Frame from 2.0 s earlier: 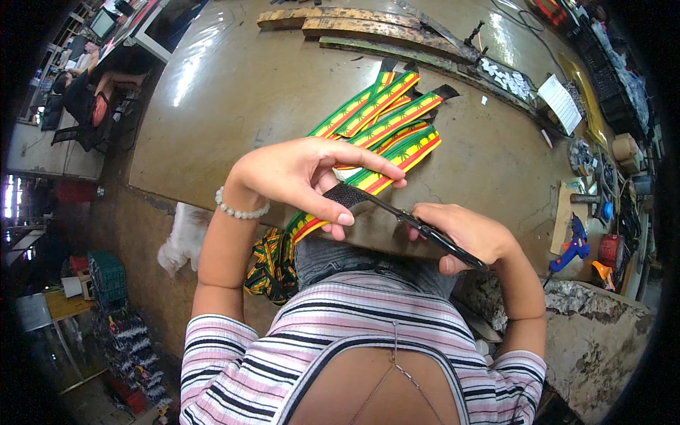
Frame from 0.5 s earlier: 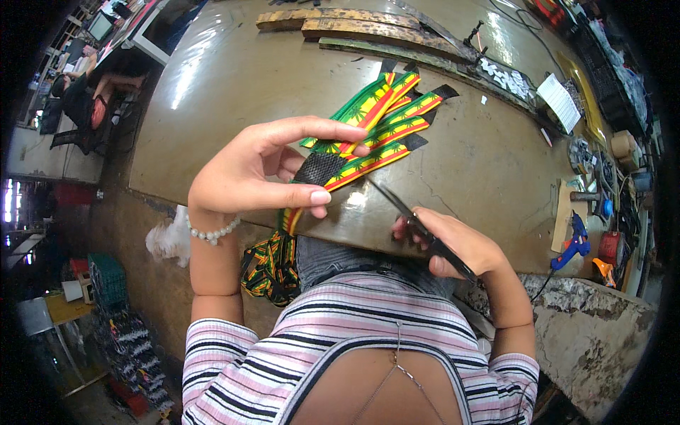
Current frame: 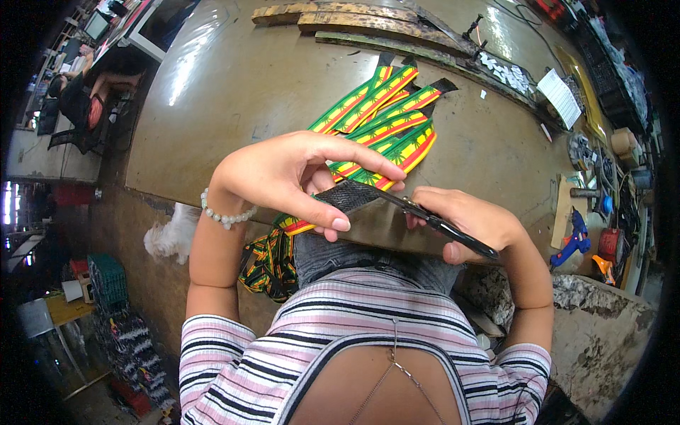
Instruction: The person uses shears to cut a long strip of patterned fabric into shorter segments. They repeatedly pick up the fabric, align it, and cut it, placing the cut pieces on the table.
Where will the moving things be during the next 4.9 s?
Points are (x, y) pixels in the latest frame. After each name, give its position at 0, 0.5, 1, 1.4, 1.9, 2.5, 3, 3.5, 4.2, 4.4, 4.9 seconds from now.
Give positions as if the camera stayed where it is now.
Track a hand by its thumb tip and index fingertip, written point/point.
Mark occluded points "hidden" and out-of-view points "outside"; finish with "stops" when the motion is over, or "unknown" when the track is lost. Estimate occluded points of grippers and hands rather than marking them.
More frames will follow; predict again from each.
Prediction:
black-handled shears: (433, 221) (432, 219) (435, 219) (444, 216) (468, 148) (436, 216) (425, 209) (429, 199) (434, 192) (419, 222) (420, 211)
long green, yellow and red fabric strip: (313, 212) (320, 211) (321, 212) (319, 196) (376, 167) (322, 206) (329, 205) (317, 191) (300, 199) (297, 199) (313, 208)
short patterned fabric piece with black backing: hidden hidden hidden (419, 110) (335, 78) stops
short patterned fabric piece with black backing: hidden hidden hidden hidden hidden hidden hidden (393, 94) (364, 116) hidden hidden
left hand: (340, 220)/(390, 172) (355, 219)/(400, 172) (351, 218)/(406, 177) (356, 187)/(386, 143) (383, 191)/(385, 164) (348, 213)/(386, 159) (352, 210)/(385, 156) (351, 181)/(363, 122) (317, 194)/(338, 149) (320, 202)/(350, 144) (348, 208)/(382, 157)
right hand: (428, 267)/(415, 221) (412, 239)/(442, 231) (422, 260)/(444, 221) (421, 251)/(440, 231) (400, 159)/(416, 152) (436, 258)/(426, 222) (433, 262)/(423, 215) (412, 240)/(430, 230) (412, 213)/(402, 186) (427, 276)/(412, 233) (418, 258)/(422, 221)

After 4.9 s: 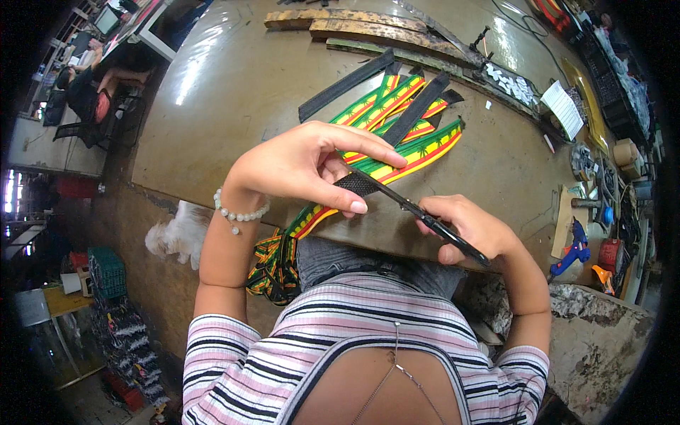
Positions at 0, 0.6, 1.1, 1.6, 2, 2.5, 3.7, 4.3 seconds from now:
black-handled shears: (425, 217) (428, 217) (518, 183) (423, 233) (432, 230) (437, 214) (421, 247) (427, 239)
long green, yellow and red fabric strip: (322, 210) (307, 208) (399, 177) (332, 208) (331, 214) (322, 202) (347, 225) (339, 229)
short patterned fabric piece with black backing: (416, 152) (376, 117) (376, 117) (376, 117) (376, 117) hidden hidden hidden
short patterned fabric piece with black backing: hidden hidden hidden hidden (424, 164) (402, 121) (381, 125) (381, 125)
left hand: (356, 211)/(391, 163) (342, 185)/(346, 133) (347, 213)/(355, 210) (357, 218)/(403, 165) (360, 221)/(400, 177) (362, 187)/(380, 130) (358, 238)/(396, 176) (362, 229)/(398, 166)
right hand: (421, 262)/(427, 227) (408, 259)/(415, 241) (443, 176)/(466, 170) (421, 286)/(411, 240) (433, 286)/(428, 236) (427, 258)/(441, 243) (427, 290)/(419, 256) (417, 268)/(436, 250)

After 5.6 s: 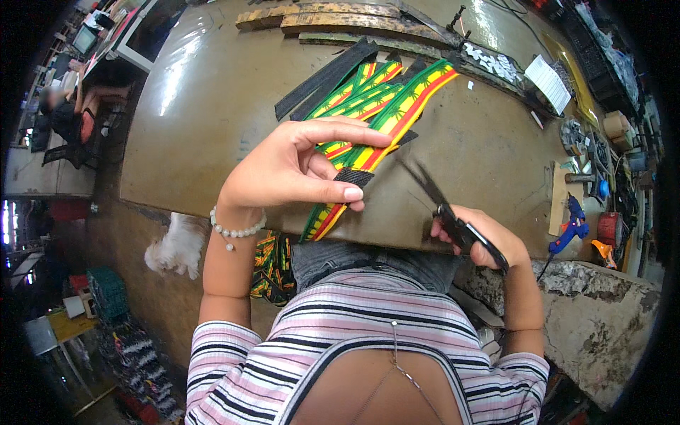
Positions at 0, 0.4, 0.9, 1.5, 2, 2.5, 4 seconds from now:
black-handled shears: (448, 216) (450, 214) (451, 216) (447, 217) (448, 212) (490, 129) (426, 187)
long green, yellow and red fabric strip: (333, 207) (349, 216) (343, 218) (344, 218) (330, 208) (387, 170) (299, 203)
short patterned fabric piece with black backing: hidden hidden hidden (424, 145) (407, 115) (375, 107) hidden
left hand: (355, 199)/(377, 146) (379, 211)/(415, 165) (377, 214)/(413, 170) (374, 213)/(408, 169) (361, 195)/(388, 140) (376, 193)/(364, 181) (339, 163)/(331, 107)
right hand: (473, 248)/(439, 231) (468, 263)/(454, 229) (456, 259)/(464, 228) (449, 255)/(461, 226) (446, 254)/(463, 226) (419, 153)/(433, 144) (397, 240)/(404, 215)

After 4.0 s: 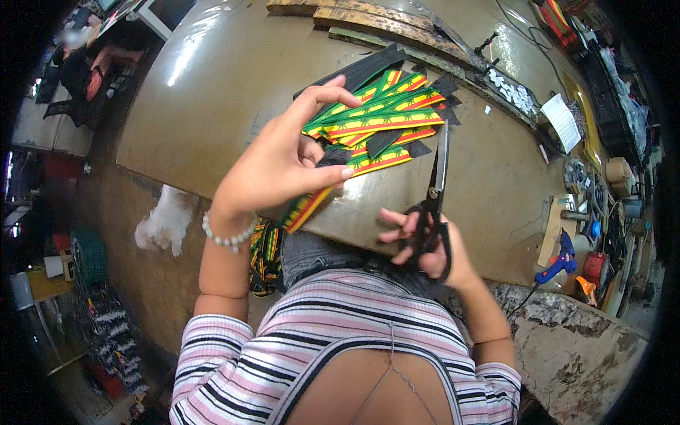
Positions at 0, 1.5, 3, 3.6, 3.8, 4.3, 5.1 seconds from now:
black-handled shears: (433, 202) (430, 230) (430, 240) (431, 244) (429, 246) (434, 228) (490, 187)
long green, yellow and red fabric strip: (310, 199) (323, 208) (315, 220) (314, 217) (316, 215) (279, 195) (321, 203)
short patterned fabric piece with black backing: hidden hidden hidden (412, 174) (417, 161) (369, 122) hidden
left hand: (357, 166)/(359, 108) (365, 209)/(411, 172) (361, 218)/(402, 180) (359, 215)/(398, 179) (362, 209)/(399, 169) (327, 173)/(353, 108) (350, 183)/(366, 154)
right hand: (398, 250)/(407, 226) (439, 268)/(434, 248) (445, 282)/(416, 241) (429, 276)/(437, 267) (423, 271)/(438, 272) (413, 270)/(416, 230) (513, 230)/(444, 191)

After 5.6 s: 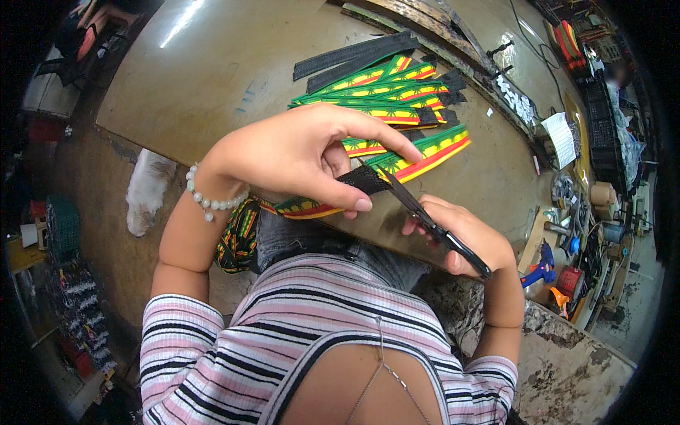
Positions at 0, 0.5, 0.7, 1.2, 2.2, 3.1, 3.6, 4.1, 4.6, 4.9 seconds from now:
black-handled shears: (432, 226) (427, 232) (427, 234) (431, 157) (434, 223) (481, 186) (531, 163) (436, 245) (434, 230) (432, 225)
long green, yellow and red fabric strip: (319, 204) (312, 204) (314, 204) (403, 165) (311, 199) (323, 177) (403, 169) (329, 206) (317, 214) (319, 205)
short patterned fabric piece with black backing: hidden hidden hidden hidden hidden (427, 99) (404, 85) stops
left hand: (358, 213)/(404, 160) (355, 208)/(405, 163) (356, 200)/(404, 157) (413, 180)/(444, 78) (359, 198)/(405, 153) (364, 153)/(393, 109) (392, 190)/(385, 174) (359, 199)/(406, 159) (352, 215)/(406, 183) (353, 193)/(397, 162)
right hand: (435, 269)/(414, 231) (420, 270)/(440, 251) (411, 267)/(439, 248) (358, 201)/(375, 169) (438, 284)/(421, 226) (475, 237)/(446, 214) (451, 156)/(466, 154) (450, 295)/(422, 249) (444, 280)/(434, 238) (427, 256)/(444, 239)

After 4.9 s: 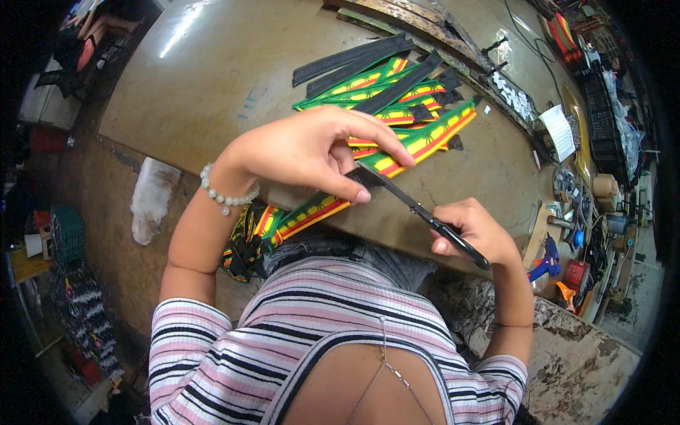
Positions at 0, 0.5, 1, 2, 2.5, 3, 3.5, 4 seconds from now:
black-handled shears: (433, 222) (462, 139) (496, 126) (352, 148) (485, 114) (545, 156) (440, 214) (442, 210)
long green, yellow and red fabric strip: (322, 206) (376, 164) (330, 162) (218, 213) (290, 200) (316, 199) (336, 184) (331, 182)
short patterned fabric piece with black backing: (425, 139) (400, 85) (400, 85) hidden hidden hidden hidden hidden
left hand: (355, 193)/(396, 162) (395, 180)/(392, 100) (277, 202)/(271, 171) (131, 228)/(165, 197) (181, 204)/(176, 202) (351, 190)/(379, 170) (385, 184)/(423, 147) (385, 180)/(422, 147)
right hand: (430, 252)/(446, 236) (377, 166)/(393, 154) (400, 130)/(430, 126) (281, 180)/(304, 170) (391, 120)/(422, 119) (525, 168)/(490, 143) (444, 265)/(430, 226) (434, 256)/(444, 217)

